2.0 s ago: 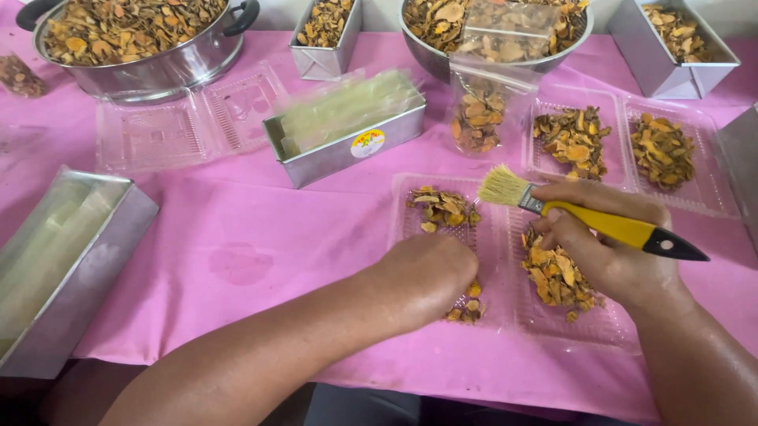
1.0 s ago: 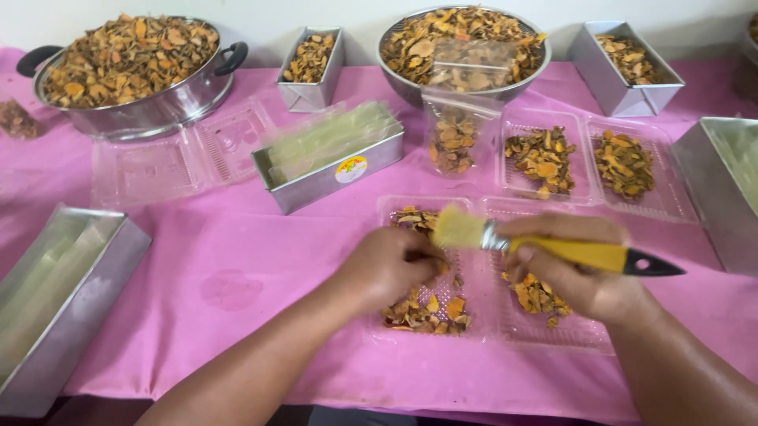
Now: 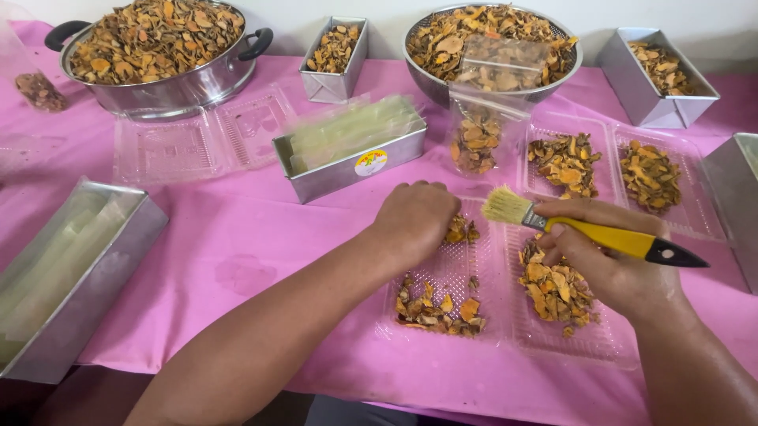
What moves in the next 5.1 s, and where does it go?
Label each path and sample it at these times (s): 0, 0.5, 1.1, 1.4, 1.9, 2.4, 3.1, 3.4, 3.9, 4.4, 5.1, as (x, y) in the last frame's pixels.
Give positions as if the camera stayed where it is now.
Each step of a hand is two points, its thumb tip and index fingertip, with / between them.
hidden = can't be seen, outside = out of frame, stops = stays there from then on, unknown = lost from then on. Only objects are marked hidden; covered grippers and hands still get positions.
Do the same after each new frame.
yellow-handled paintbrush: (592, 232) (583, 234) (580, 236) (579, 238) (576, 240) (576, 239) (575, 239) (573, 241) (584, 284) (569, 294) (572, 305)
small dried turmeric slice: hidden hidden hidden hidden hidden hidden hidden hidden hidden (447, 274) (431, 261)
left hand: (426, 225)/(432, 229) (409, 310)/(413, 324) (400, 320)/(406, 335) (401, 320)/(407, 331) (402, 309)/(409, 329) (393, 309)/(408, 322) (401, 308)/(408, 324) (400, 310)/(408, 324) (439, 310)/(446, 309) (445, 280)/(443, 271) (446, 243)/(446, 234)
right hand: (554, 227)/(539, 210) (545, 228)/(530, 212) (541, 231)/(526, 217) (538, 234)/(525, 217) (535, 235)/(523, 218) (537, 235)/(524, 220) (537, 235)/(523, 219) (534, 236)/(522, 220) (541, 283)/(518, 259) (530, 294)/(507, 277) (526, 308)/(501, 295)

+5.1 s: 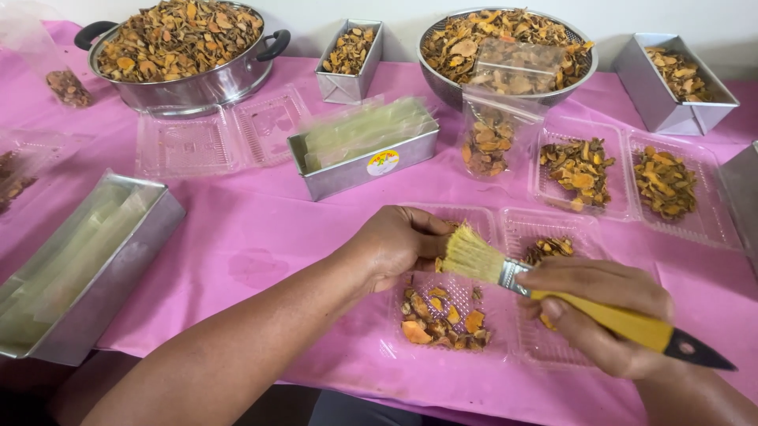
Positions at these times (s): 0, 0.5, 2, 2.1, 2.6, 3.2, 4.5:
yellow-handled paintbrush: (583, 308) (645, 232) (613, 252) (610, 272) (586, 279) (621, 240) (592, 250)
small dried turmeric slice: hidden hidden hidden (465, 292) (459, 267) (446, 206) hidden
left hand: (457, 245)/(457, 235) (471, 218)/(469, 222) (428, 299)/(440, 308) (452, 287)/(468, 291) (452, 257)/(451, 245) (443, 212)/(447, 210) (411, 304)/(425, 312)
right hand: (537, 309)/(512, 296) (611, 224)/(599, 203) (568, 244)/(558, 221) (568, 268)/(554, 244) (552, 284)/(529, 261) (576, 238)/(561, 219) (553, 241)/(540, 223)

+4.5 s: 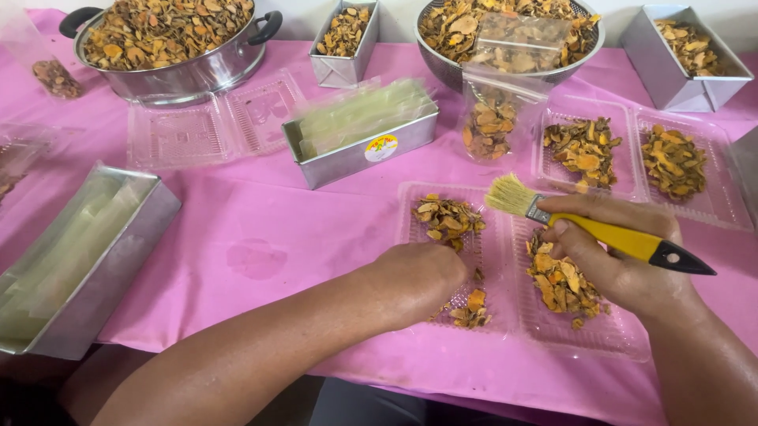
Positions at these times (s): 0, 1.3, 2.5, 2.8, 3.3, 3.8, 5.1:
yellow-handled paintbrush: (597, 231) (602, 290) (616, 237) (591, 247) (584, 248) (600, 277) (619, 220)
large round orange turmeric slice: (412, 305) (412, 305) (412, 305) (420, 295) (432, 279) (442, 266) hidden
left hand: (411, 290)/(426, 298) (449, 249)/(451, 245) (439, 213)/(443, 219) (415, 282)/(414, 294) (402, 298)/(413, 309) (428, 263)/(429, 270) (420, 251)/(421, 261)
right hand: (557, 223)/(543, 204) (556, 290)/(530, 272) (569, 228)/(554, 210) (548, 242)/(532, 223) (543, 243)/(526, 225) (558, 272)/(538, 255) (581, 218)/(561, 201)

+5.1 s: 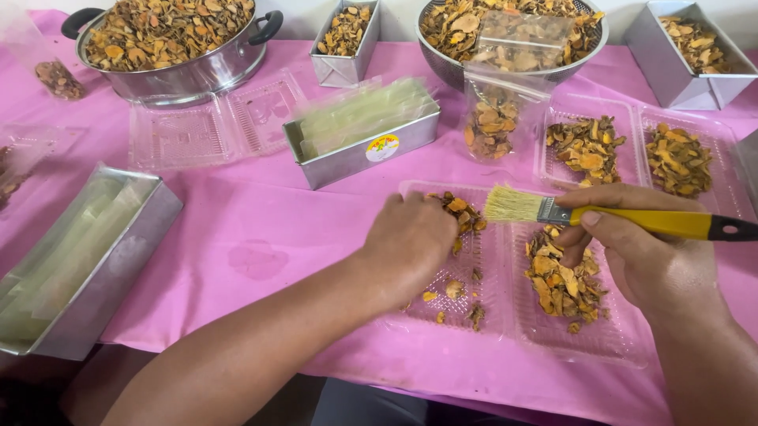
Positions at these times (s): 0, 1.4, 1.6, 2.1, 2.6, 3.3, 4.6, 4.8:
yellow-handled paintbrush: (622, 219) (578, 261) (568, 253) (585, 245) (558, 253) (545, 251) stops
left hand: (421, 250)/(422, 260) (453, 239)/(461, 210) (464, 234)/(465, 209) (446, 223)/(460, 217) (454, 287)/(453, 293) (451, 324)/(456, 335) (449, 327)/(446, 319) (446, 330)/(448, 316)
right hand: (583, 217)/(563, 200) (533, 259)/(517, 241) (538, 254)/(522, 231) (551, 238)/(534, 215) (531, 251)/(514, 233) (527, 253)/(508, 234) stops

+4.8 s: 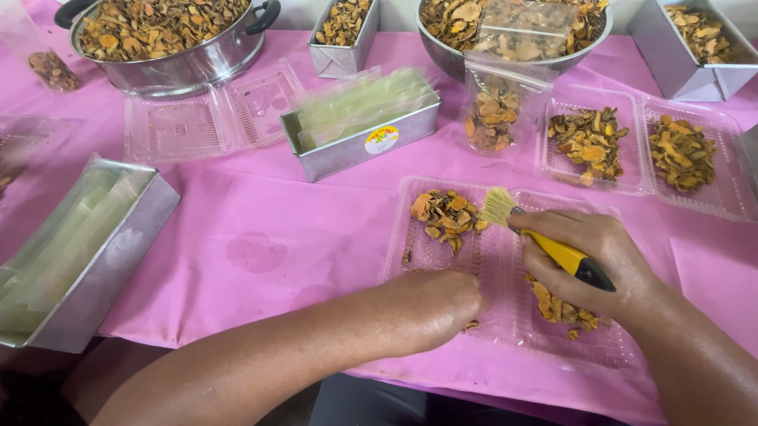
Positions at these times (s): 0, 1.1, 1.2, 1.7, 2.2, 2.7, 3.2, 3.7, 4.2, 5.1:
yellow-handled paintbrush: (548, 244) (592, 272) (587, 284) (593, 274) (578, 238) (560, 240) (555, 240) (552, 240) (554, 239) (608, 247)
left hand: (448, 323)/(450, 309) (457, 225)/(462, 212) (454, 221)/(459, 212) (457, 229)/(458, 217) (426, 203)/(436, 206) (404, 267)/(415, 282) (402, 307)/(406, 311) (429, 312)/(436, 320) (398, 300)/(410, 310) (448, 242)/(451, 228)
right hand: (526, 247)/(506, 227) (556, 266)/(532, 246) (544, 281)/(519, 263) (551, 275)/(527, 257) (546, 236)/(525, 218) (539, 240)/(518, 219) (533, 240)/(515, 219) (533, 240)/(513, 221) (535, 240)/(516, 219) (560, 258)/(535, 234)

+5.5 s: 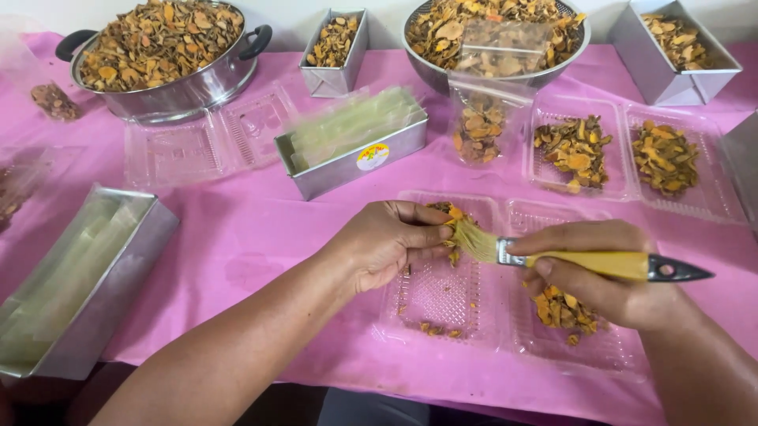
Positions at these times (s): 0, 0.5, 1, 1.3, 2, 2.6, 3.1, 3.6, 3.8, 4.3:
yellow-handled paintbrush: (580, 262) (608, 227) (637, 204) (618, 293) (521, 278) (588, 363) (515, 234) (635, 257) (596, 242) (630, 245)
clear plastic clamshell tray with dried turmeric slices: (502, 276) (502, 276) (503, 278) (492, 282) (481, 294) (471, 315) (484, 303) (479, 290) stops
left hand: (446, 232)/(447, 220) (423, 225)/(433, 221) (418, 210)/(435, 192) (412, 211)/(419, 219) (405, 236)/(413, 241) (384, 285)/(374, 290) (412, 225)/(414, 222) (374, 226)/(394, 226) (372, 233)/(399, 216) (376, 238)/(399, 220)
right hand: (545, 266)/(521, 245) (565, 222)/(546, 204) (600, 206)/(591, 183) (580, 300)/(558, 282) (486, 289)/(469, 278) (548, 386)/(561, 334) (552, 237)/(496, 233) (616, 261)/(592, 245) (577, 244)/(555, 229) (619, 246)/(604, 254)

